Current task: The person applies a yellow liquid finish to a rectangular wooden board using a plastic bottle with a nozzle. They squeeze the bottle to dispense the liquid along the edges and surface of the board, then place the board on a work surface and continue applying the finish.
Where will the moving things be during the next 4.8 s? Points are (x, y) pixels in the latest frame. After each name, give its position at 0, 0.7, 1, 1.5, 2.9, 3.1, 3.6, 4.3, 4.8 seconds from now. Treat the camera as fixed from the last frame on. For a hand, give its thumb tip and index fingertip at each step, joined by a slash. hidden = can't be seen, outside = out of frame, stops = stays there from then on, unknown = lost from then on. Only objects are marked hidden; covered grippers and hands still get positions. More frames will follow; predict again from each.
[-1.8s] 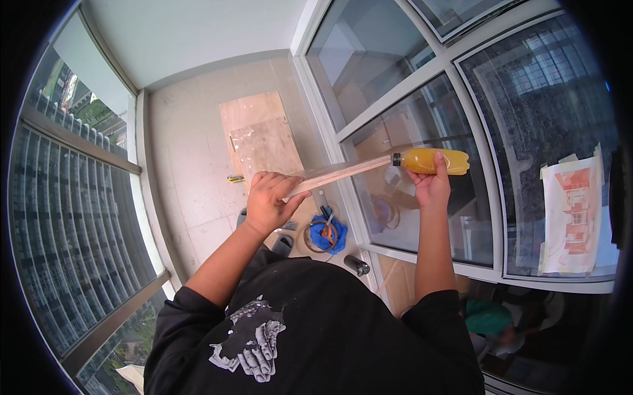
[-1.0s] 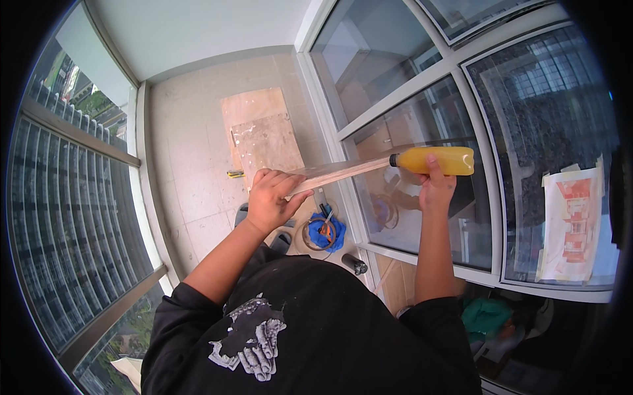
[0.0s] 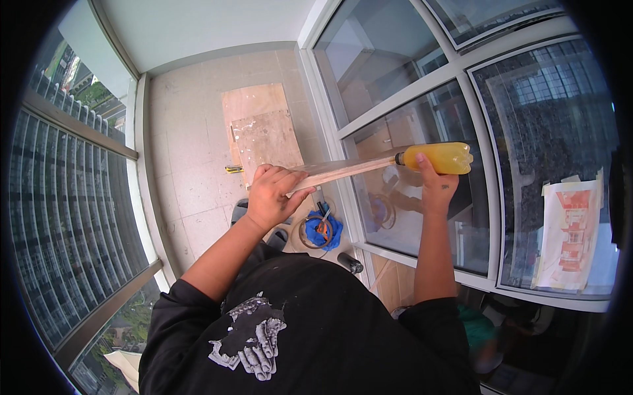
plastic bottle of yellow liquid: (435, 158) (432, 152) (432, 156) (438, 157) (433, 153) (433, 151) (427, 149) (423, 145) (418, 141)
right hand: (420, 155)/(428, 149) (416, 149)/(426, 143) (419, 153)/(427, 148) (423, 154)/(430, 148) (439, 145)/(433, 143) (432, 145)/(434, 141) (414, 145)/(423, 139) (408, 142)/(417, 137) (401, 140)/(411, 134)

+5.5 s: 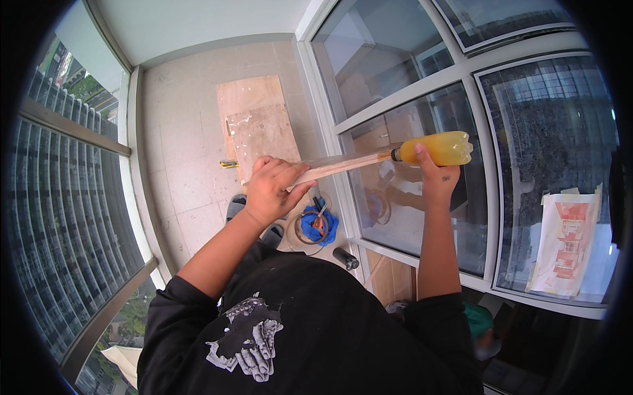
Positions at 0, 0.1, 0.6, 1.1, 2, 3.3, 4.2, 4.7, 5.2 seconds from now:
plastic bottle of yellow liquid: (434, 150) (424, 153) (429, 155) (438, 150) (443, 154) (449, 158) (428, 153) (429, 153) (418, 151)
right hand: (417, 147)/(425, 141) (408, 150)/(417, 143) (411, 152)/(421, 145) (423, 147)/(432, 141) (430, 148)/(438, 144) (440, 152)/(447, 148) (432, 145)/(430, 141) (415, 150)/(425, 141) (400, 147)/(411, 140)

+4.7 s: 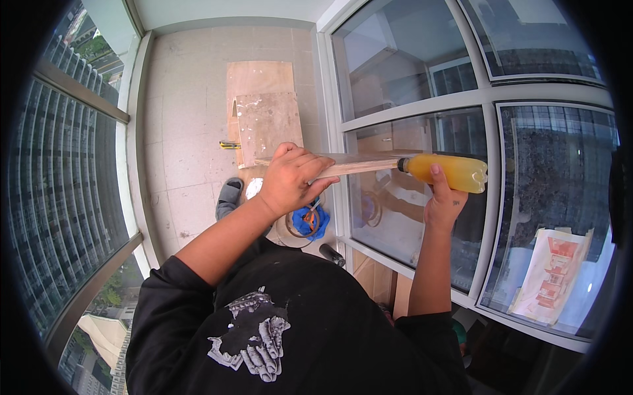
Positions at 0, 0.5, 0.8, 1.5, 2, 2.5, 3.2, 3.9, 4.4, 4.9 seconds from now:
plastic bottle of yellow liquid: (445, 172) (438, 169) (441, 168) (443, 169) (434, 172) (451, 164) (445, 156) (458, 162) (439, 163) (457, 167)
right hand: (433, 167)/(443, 159) (423, 163)/(433, 157) (425, 162)/(434, 156) (424, 163)/(434, 157) (420, 164)/(430, 158) (440, 156)/(447, 153) (426, 150)/(435, 148) (448, 154)/(456, 153) (425, 158)/(435, 153) (451, 159)/(457, 157)

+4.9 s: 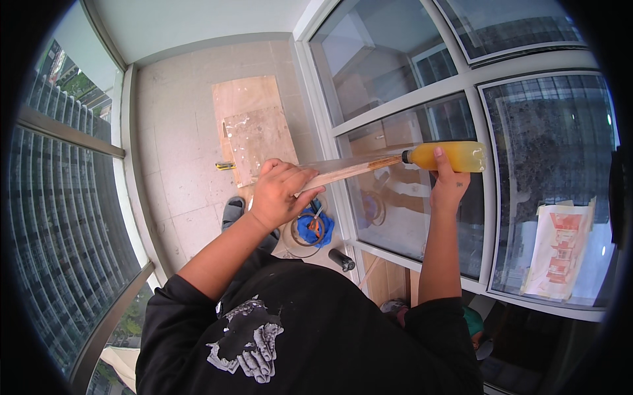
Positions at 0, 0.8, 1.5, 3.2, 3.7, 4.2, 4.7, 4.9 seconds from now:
plastic bottle of yellow liquid: (445, 156) (407, 161) (439, 166) (418, 160) (420, 164) (413, 168) (421, 169) (414, 167)
right hand: (438, 149)/(444, 146) (396, 160)/(407, 146) (426, 161)/(437, 154) (420, 156)/(422, 147) (400, 165)/(413, 149) (387, 171)/(404, 152) (390, 164)/(400, 157) (385, 164)/(395, 158)

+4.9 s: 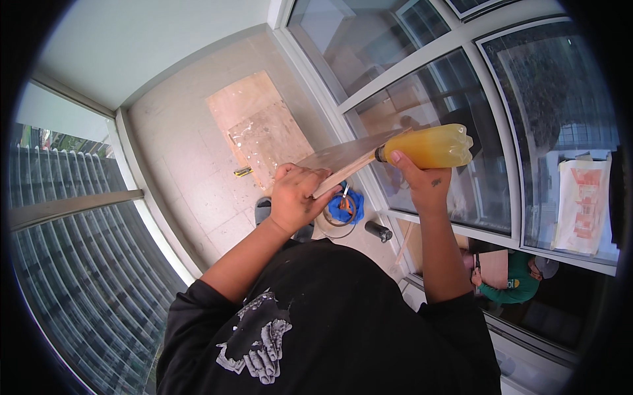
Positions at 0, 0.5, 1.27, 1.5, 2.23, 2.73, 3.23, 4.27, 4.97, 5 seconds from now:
plastic bottle of yellow liquid: (426, 148) (422, 148) (423, 151) (424, 150) (428, 139) (420, 131) (404, 136) (418, 131) (413, 140) (417, 140)
rectangular wooden board: (341, 161) (340, 157) (340, 157) (339, 157) (337, 152) (333, 151) stops
left hand: (334, 191)/(328, 174) (333, 189)/(328, 171) (332, 189)/(326, 171) (333, 188)/(327, 169) (331, 183)/(326, 165) (332, 181)/(325, 163) stops
right hand: (397, 151)/(405, 142) (389, 153)/(399, 144) (390, 153)/(399, 145) (390, 153)/(400, 142) (397, 141)/(408, 131) (386, 137)/(395, 129) (374, 140)/(381, 133) (387, 135)/(396, 127) (390, 146)/(400, 128) (397, 143)/(405, 127)

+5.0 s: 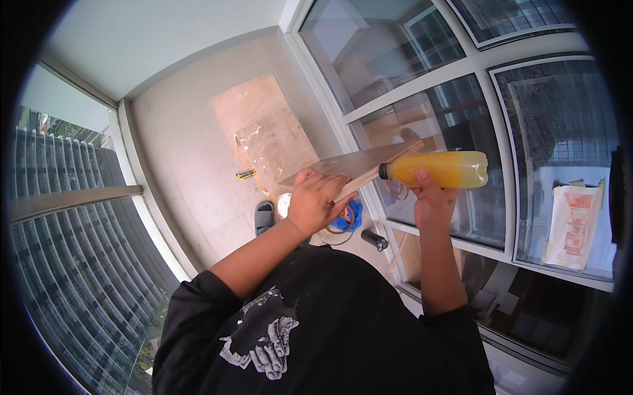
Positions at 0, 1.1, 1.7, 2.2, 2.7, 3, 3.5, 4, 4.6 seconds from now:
plastic bottle of yellow liquid: (436, 170) (428, 174) (420, 176) (429, 168) (430, 157) (426, 156) (416, 171) (430, 162) (445, 151)
right hand: (419, 172)/(426, 156) (404, 177)/(417, 158) (390, 180)/(401, 165) (398, 169)/(412, 155) (399, 162)/(414, 146) (396, 160)/(409, 145) (385, 177)/(399, 159) (399, 167)/(411, 153) (424, 149)/(432, 141)

